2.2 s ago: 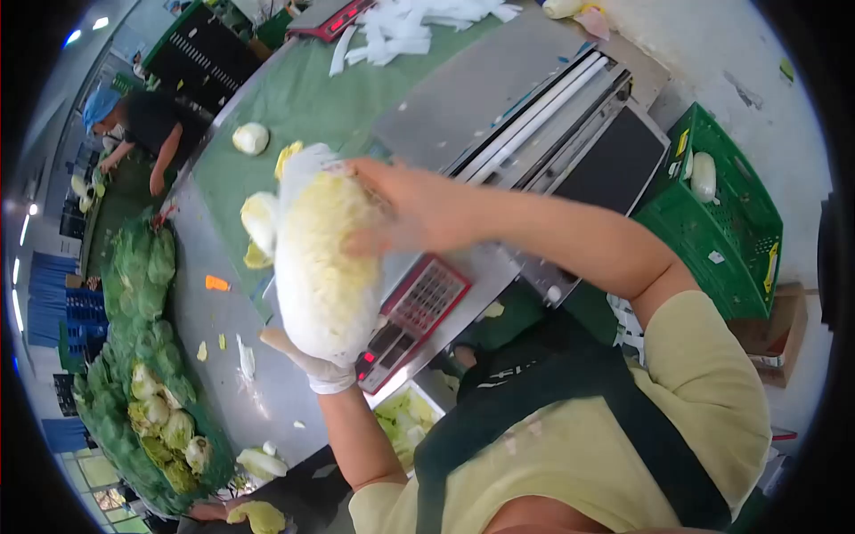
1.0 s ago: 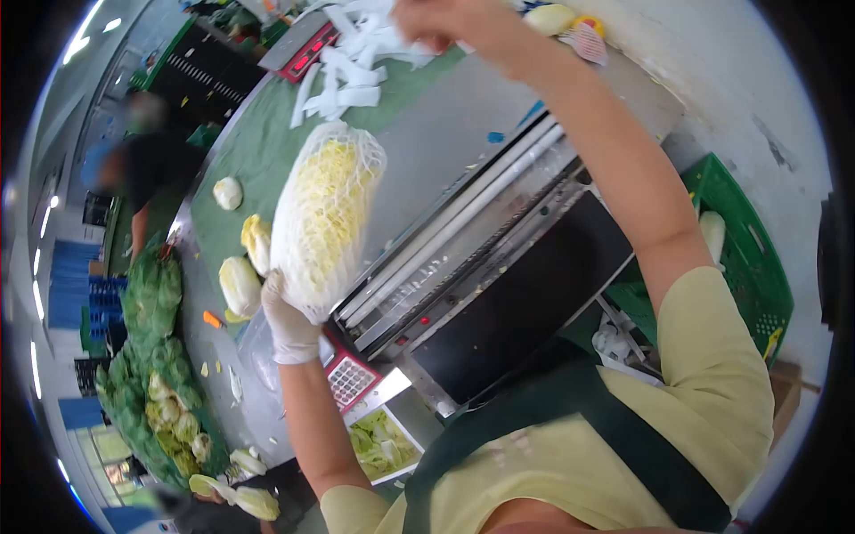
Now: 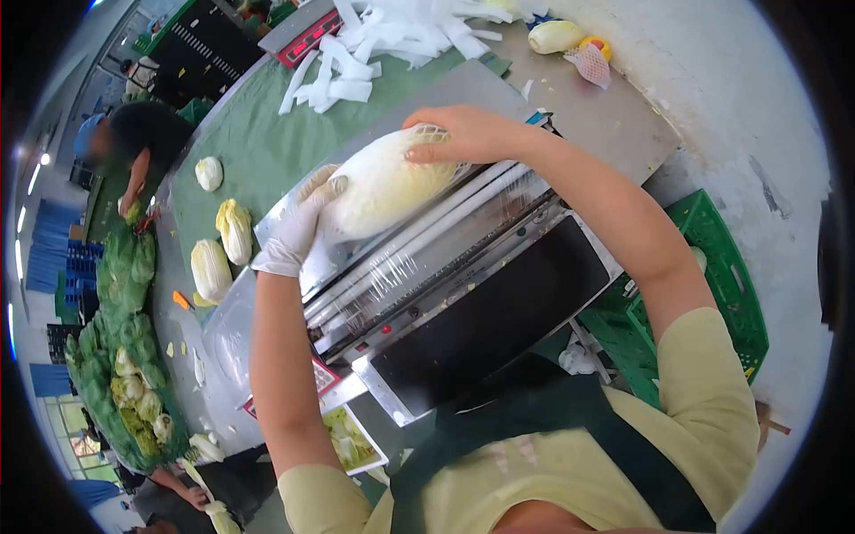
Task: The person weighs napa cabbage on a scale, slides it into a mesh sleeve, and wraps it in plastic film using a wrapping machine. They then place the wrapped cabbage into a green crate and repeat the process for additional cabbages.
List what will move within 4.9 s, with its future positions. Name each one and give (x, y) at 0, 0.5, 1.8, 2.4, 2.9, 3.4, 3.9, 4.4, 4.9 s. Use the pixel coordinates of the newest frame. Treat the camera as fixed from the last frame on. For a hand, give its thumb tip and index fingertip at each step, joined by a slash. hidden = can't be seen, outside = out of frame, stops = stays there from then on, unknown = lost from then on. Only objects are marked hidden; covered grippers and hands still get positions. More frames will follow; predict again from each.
large yellow-white napa cabbage: (387, 182) (389, 187) (392, 174) (387, 171) (510, 326) (519, 334) (527, 380) (518, 396) (565, 487)
white foam mesh sleeve: (390, 180) (392, 187) (395, 173) (389, 171) (510, 326) (519, 334) (527, 380) (518, 396) (565, 487)
clear plastic film sheet: (395, 270) (395, 270) (395, 194) (397, 192) (519, 274) (512, 291) (524, 366) (516, 388) (555, 486)
left hand: (343, 184)/(345, 170) (357, 190)/(343, 192) (348, 178)/(332, 168) (384, 228)/(323, 185) (452, 345)/(453, 353) (440, 407)/(442, 405) (435, 426)/(449, 427) (485, 408)/(490, 402) (546, 482)/(578, 439)
right hand: (411, 155)/(410, 133) (394, 141)/(405, 140) (420, 105)/(412, 103) (445, 158)/(433, 116) (579, 309)/(569, 290) (589, 272)/(591, 274) (607, 305)/(604, 317) (524, 371)/(518, 377) (524, 463)/(509, 461)

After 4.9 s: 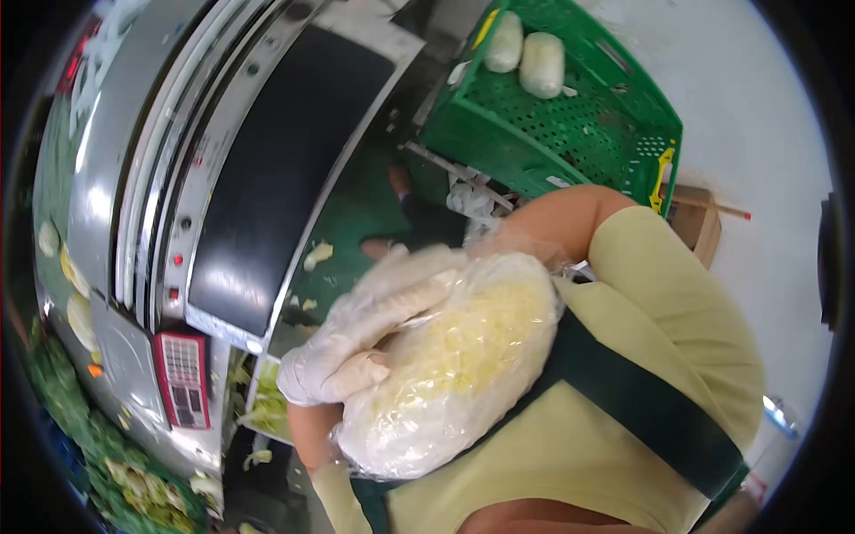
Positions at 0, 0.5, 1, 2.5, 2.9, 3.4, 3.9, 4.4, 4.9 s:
large yellow-white napa cabbage: (452, 363) (589, 244) (628, 92) hidden hidden hidden hidden hidden hidden
white foam mesh sleeve: (452, 363) (589, 244) (628, 92) hidden hidden hidden hidden hidden hidden
clear plastic film sheet: (452, 360) (589, 244) (628, 92) hidden hidden hidden hidden hidden hidden
napa cabbage with ruffled yellow top: (73, 271) (73, 271) (73, 271) (73, 271) (69, 279) (69, 363) (51, 358) (61, 389) (64, 367)
left hand: (361, 381)/(401, 283) (465, 176)/(464, 167) (624, 117)/(615, 65) (75, 307)/(69, 312) (68, 285)/(77, 283) (80, 387)/(73, 367) (62, 393)/(57, 355) (70, 412)/(68, 374) (71, 399)/(69, 366)
right hand: (382, 344)/(374, 347) (629, 207)/(567, 206) (633, 116)/(599, 112) (570, 102)/(578, 90) (574, 162)/(581, 140) (368, 55)/(357, 26) (62, 388)/(55, 389) (67, 404)/(61, 403) (57, 388)/(48, 377)

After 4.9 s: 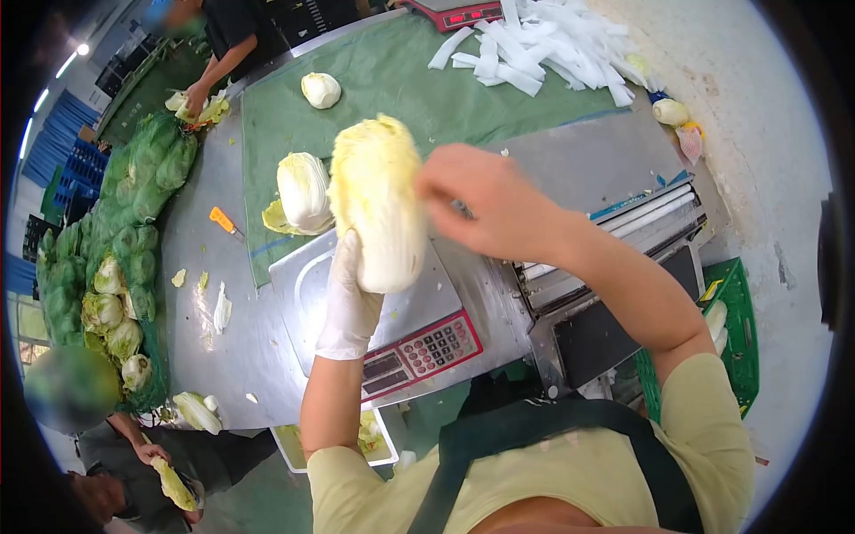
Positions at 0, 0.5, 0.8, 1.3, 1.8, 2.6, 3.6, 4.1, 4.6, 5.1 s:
napa cabbage with ruffled yellow top: (378, 203) (330, 227) (285, 293) (275, 339) (284, 391) (334, 220) (329, 160) (359, 191) (373, 140) (368, 176)
plump pale napa cabbage: (303, 191) (303, 191) (303, 191) (303, 191) (303, 191) (303, 191) (303, 191) (303, 191) (303, 191) (283, 200)
outer cabbage leaf: hidden (389, 174) (283, 181) hidden hidden hidden hidden hidden hidden hidden
outer cabbage leaf: hidden hidden hidden (283, 328) (126, 380) hidden hidden hidden hidden hidden
left hand: (346, 232)/(368, 210) (306, 252)/(342, 210) (271, 333)/(300, 274) (284, 402)/(273, 312) (265, 404)/(266, 365) (312, 324)/(280, 280) (317, 160)/(285, 139) (341, 196)/(316, 165) (277, 169)/(248, 173) (260, 195)/(277, 196)
right hand: (425, 213)/(421, 184) (410, 212)/(407, 161) (268, 245)/(266, 211) (310, 375)/(324, 332) (179, 443)/(168, 392) (328, 203)/(319, 215) (339, 140)/(331, 155) (350, 188)/(354, 163) (350, 134)/(378, 122) (352, 147)/(359, 119)

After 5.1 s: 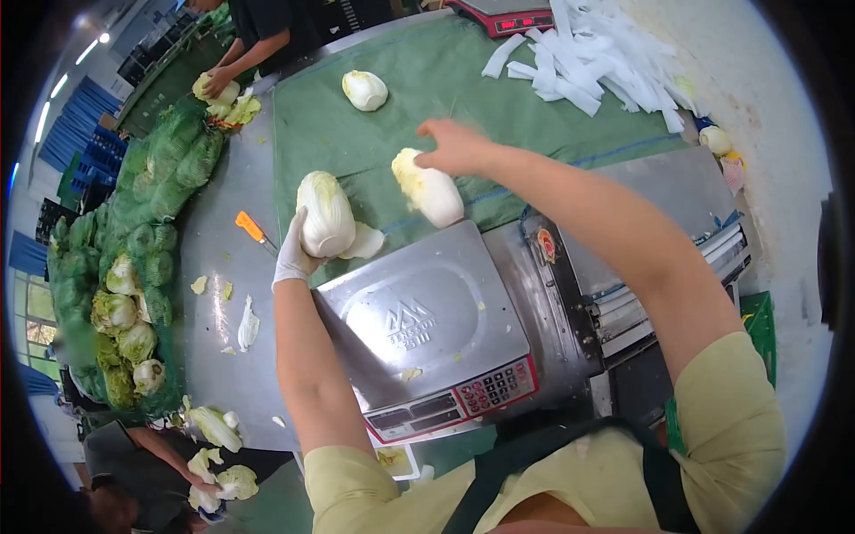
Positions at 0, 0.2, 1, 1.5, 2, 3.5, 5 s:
plump pale napa cabbage: (325, 214) (300, 191) (426, 350) (429, 335) (425, 337) (390, 360) (390, 360)
white foam mesh sleeve: hidden hidden hidden hidden (750, 88) outside (440, 461)
left hand: (300, 208)/(317, 208) (261, 206)/(289, 191) (427, 361)/(368, 327) (458, 342)/(394, 328) (431, 336)/(378, 333) outside (342, 468)/(363, 452)
right hand: (416, 164)/(421, 130) (358, 185)/(379, 163) (679, 156)/(674, 154) (671, 137)/(664, 126) (778, 105)/(770, 83) outside (468, 479)/(452, 471)

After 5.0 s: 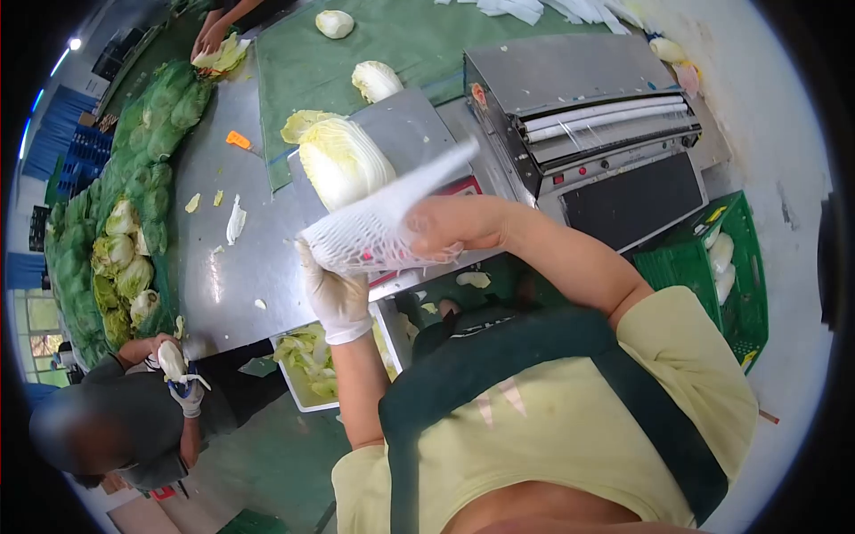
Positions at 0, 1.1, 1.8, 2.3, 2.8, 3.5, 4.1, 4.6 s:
plump pale napa cabbage: (346, 166) (346, 166) (346, 166) (346, 166) (338, 171) (354, 129) (340, 123) (325, 120)
white foam mesh sleeve: (381, 224) (429, 241) (399, 247) (373, 218) (345, 183) (352, 136) (340, 130) (329, 127)
left hand: (295, 247)/(314, 224) (366, 265)/(370, 222) (345, 277)/(356, 225) (348, 251)/(343, 234) (295, 194)/(305, 178) (302, 142)/(317, 136) (299, 144)/(304, 129) (307, 160)/(297, 143)
right hand: (403, 226)/(394, 238) (430, 202)/(415, 204) (418, 179)/(394, 187) (402, 189)/(390, 171) (360, 147)/(365, 154) (389, 69)/(381, 81) (388, 83)/(373, 83) (386, 115)/(373, 97)

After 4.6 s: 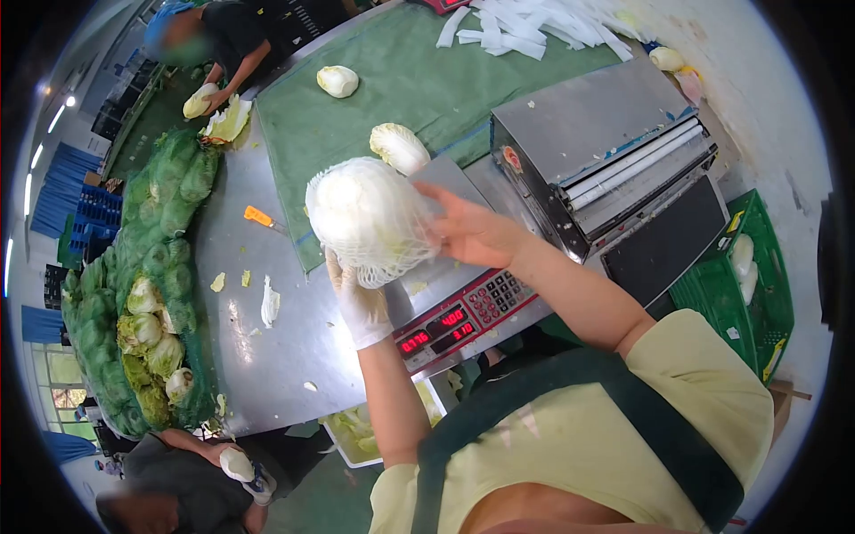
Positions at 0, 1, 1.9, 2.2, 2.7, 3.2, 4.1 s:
plump pale napa cabbage: (366, 216) (353, 228) (355, 275) (366, 305) (394, 317) (401, 309) (408, 257)
white foam mesh sleeve: (371, 224) (359, 232) (356, 276) (366, 303) (394, 317) (401, 307) (405, 255)
left hand: (352, 260)/(335, 237) (359, 244)/(311, 184) (366, 307)/(286, 268) (401, 340)/(294, 332) (425, 346)/(357, 354) (425, 347)/(401, 344) (350, 190)/(350, 195)
right hand: (438, 214)/(415, 188) (407, 280)/(393, 260) (413, 228)/(412, 227) (383, 250)/(385, 248) (384, 278)/(386, 264) (403, 237)/(420, 231) (395, 180)/(391, 190)

